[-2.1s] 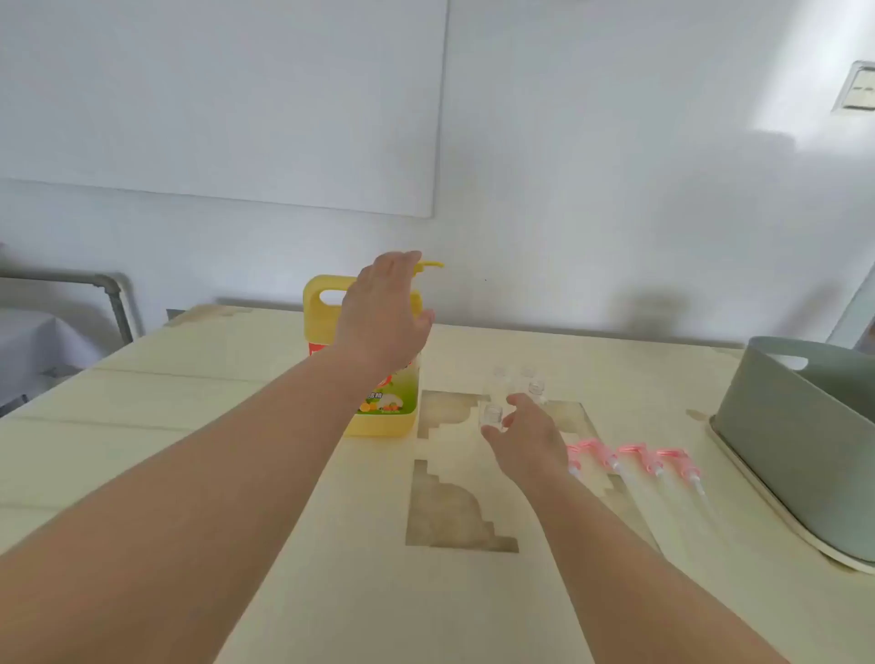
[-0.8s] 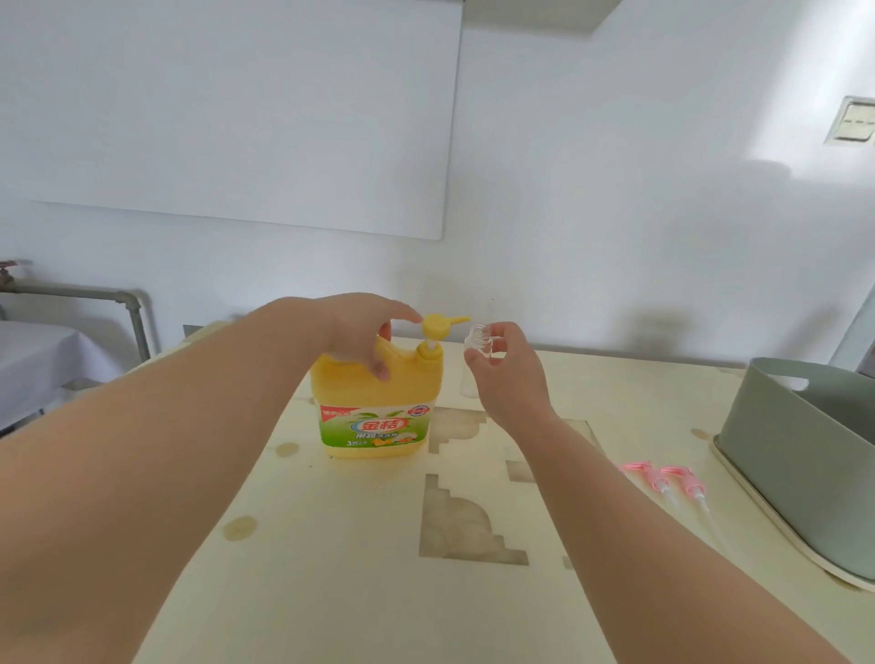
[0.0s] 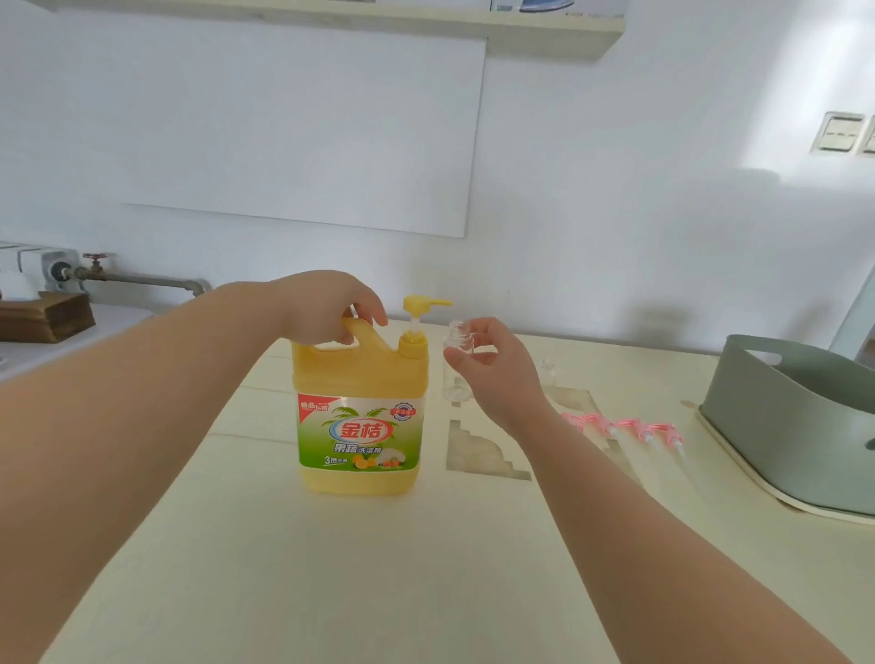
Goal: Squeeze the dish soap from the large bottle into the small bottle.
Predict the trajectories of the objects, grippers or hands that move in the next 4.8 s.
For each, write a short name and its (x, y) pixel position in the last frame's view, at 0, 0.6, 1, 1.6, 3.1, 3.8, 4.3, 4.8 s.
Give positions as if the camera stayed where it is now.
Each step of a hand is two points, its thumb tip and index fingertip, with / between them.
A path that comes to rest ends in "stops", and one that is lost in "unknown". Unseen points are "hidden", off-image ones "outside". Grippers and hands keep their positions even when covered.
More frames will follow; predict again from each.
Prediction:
small clear bottle: (457, 364) (461, 350) (463, 349) (472, 342) (468, 346) (468, 342) (468, 343) (463, 350)
left hand: (354, 336)/(387, 323) (435, 292)/(439, 295) (428, 297)/(432, 298) (432, 297)/(433, 295) (430, 301)/(436, 298) (428, 297)/(443, 296) (430, 299)/(435, 298) (433, 308)/(437, 307)

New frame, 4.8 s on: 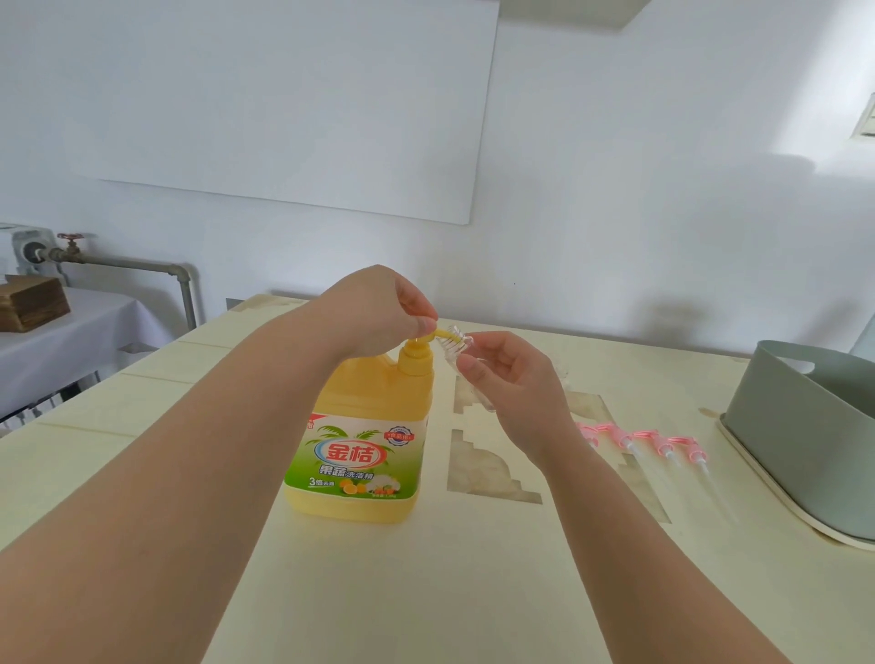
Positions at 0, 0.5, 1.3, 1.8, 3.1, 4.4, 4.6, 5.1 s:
small clear bottle: (472, 367) (481, 357) (474, 361) (486, 345) (485, 348) (486, 346) (484, 355) (478, 359)
left hand: (437, 316)/(442, 314) (441, 292)/(440, 300) (437, 297)/(436, 303) (436, 300)/(437, 299) (435, 298)/(435, 294) (433, 296)/(432, 305) (427, 304)/(432, 314) (430, 304)/(430, 314)
right hand: (458, 353)/(463, 340) (480, 331)/(461, 340) (465, 347)/(456, 336) (456, 360)/(475, 316) (453, 357)/(471, 321) (455, 358)/(472, 323) (451, 364)/(471, 332) (448, 368)/(468, 336)

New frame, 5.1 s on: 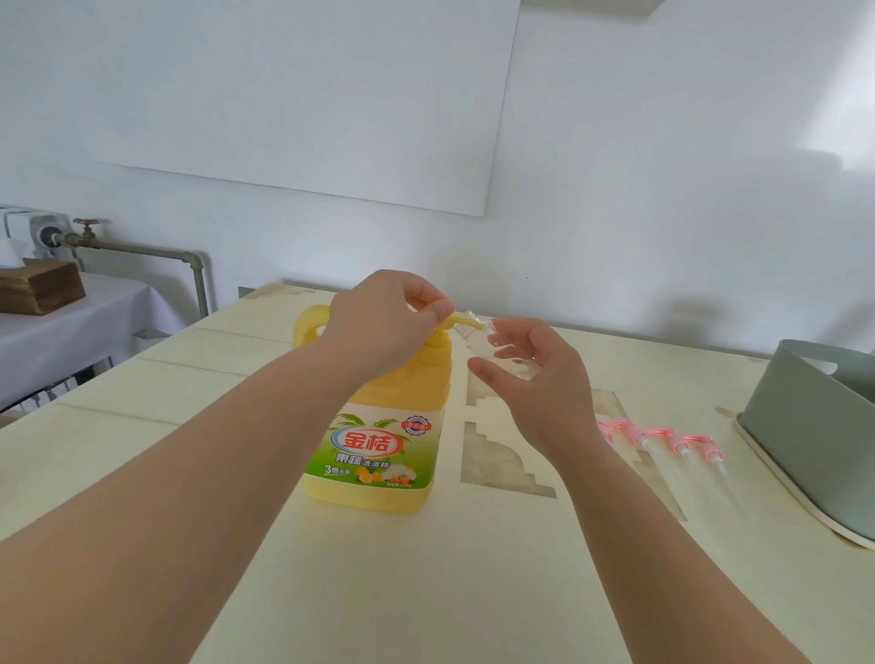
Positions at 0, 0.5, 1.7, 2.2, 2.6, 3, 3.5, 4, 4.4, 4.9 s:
left hand: (453, 292)/(452, 303) (454, 277)/(457, 285) (457, 283)/(460, 292) (453, 298)/(457, 302) (455, 286)/(460, 289) (461, 289)/(463, 293) (455, 297)/(455, 304) (461, 286)/(460, 288) stops
right hand: (469, 358)/(491, 326) (476, 346)/(497, 315) (475, 348)/(493, 313) (471, 364)/(491, 332) (474, 348)/(492, 315) (473, 351)/(491, 320) (471, 358)/(491, 322) (474, 342)/(492, 306) stops

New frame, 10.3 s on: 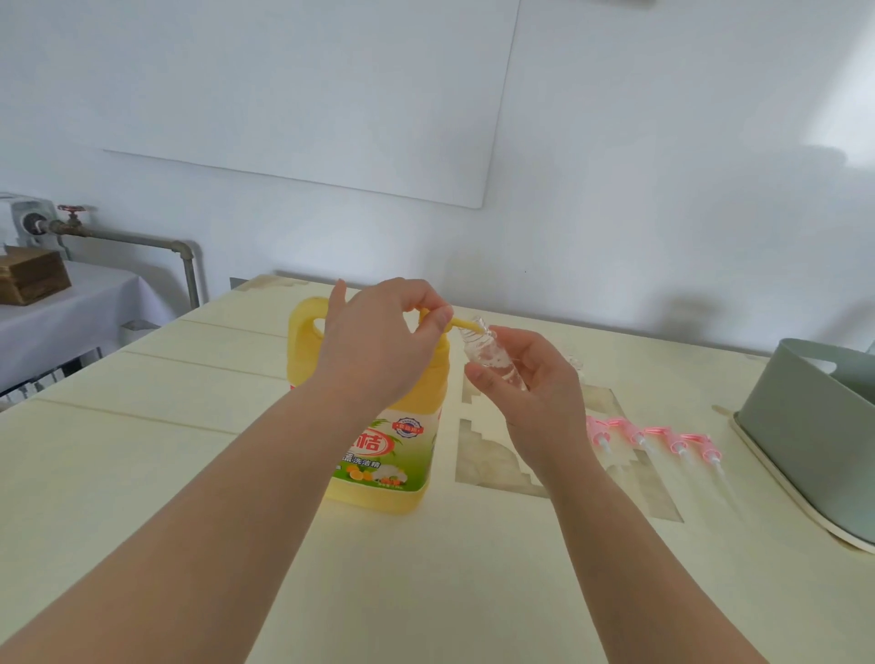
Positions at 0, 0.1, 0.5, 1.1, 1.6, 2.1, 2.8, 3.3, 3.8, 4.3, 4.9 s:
small clear bottle: (496, 363) (497, 357) (499, 343) (496, 360) (495, 347) (493, 359) (493, 353) (488, 364) (494, 348) (493, 363) (492, 352)
left hand: (445, 293)/(446, 307) (443, 292)/(445, 304) (453, 273)/(458, 278) (447, 293)/(452, 299) (450, 274)/(453, 280) (449, 296)/(457, 295) (448, 285)/(457, 284) (450, 298)/(455, 295) (453, 278)/(456, 286) (450, 296)/(452, 304) (453, 281)/(448, 291)

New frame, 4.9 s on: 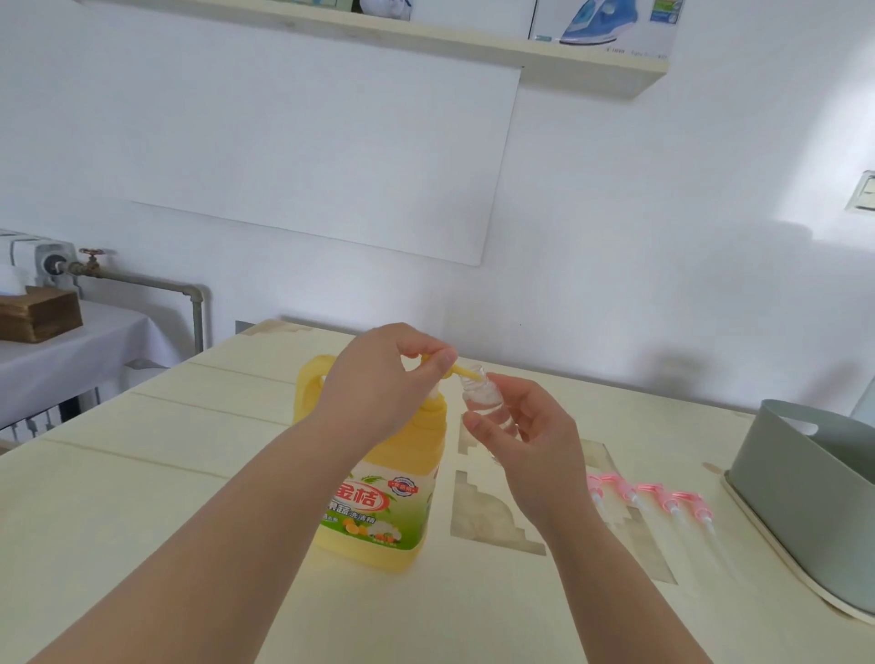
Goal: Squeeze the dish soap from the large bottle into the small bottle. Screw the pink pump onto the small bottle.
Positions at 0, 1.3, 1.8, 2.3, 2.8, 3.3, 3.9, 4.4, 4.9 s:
small clear bottle: (489, 409) (496, 431) (534, 484) (546, 532) (555, 535) (553, 507) (546, 506) (555, 525) (560, 509)
pink pump with tube: (595, 487) (595, 487) (595, 487) (595, 487) (595, 487) (595, 487) (611, 480) (689, 450) (660, 469)
left hand: (455, 344)/(451, 353) (451, 352)/(461, 334) (518, 533)/(532, 481) (560, 558)/(549, 526) (567, 558)/(554, 524) (563, 524)/(552, 495) (558, 524)/(546, 497) (565, 545)/(557, 514) (574, 527)/(561, 491)
right hand: (466, 415)/(478, 382) (484, 432)/(500, 396) (519, 483)/(531, 453) (537, 538)/(537, 510) (620, 526)/(633, 546) (602, 477)/(603, 471) (583, 480)/(593, 484) (643, 418)/(631, 393) (599, 432)/(596, 403)

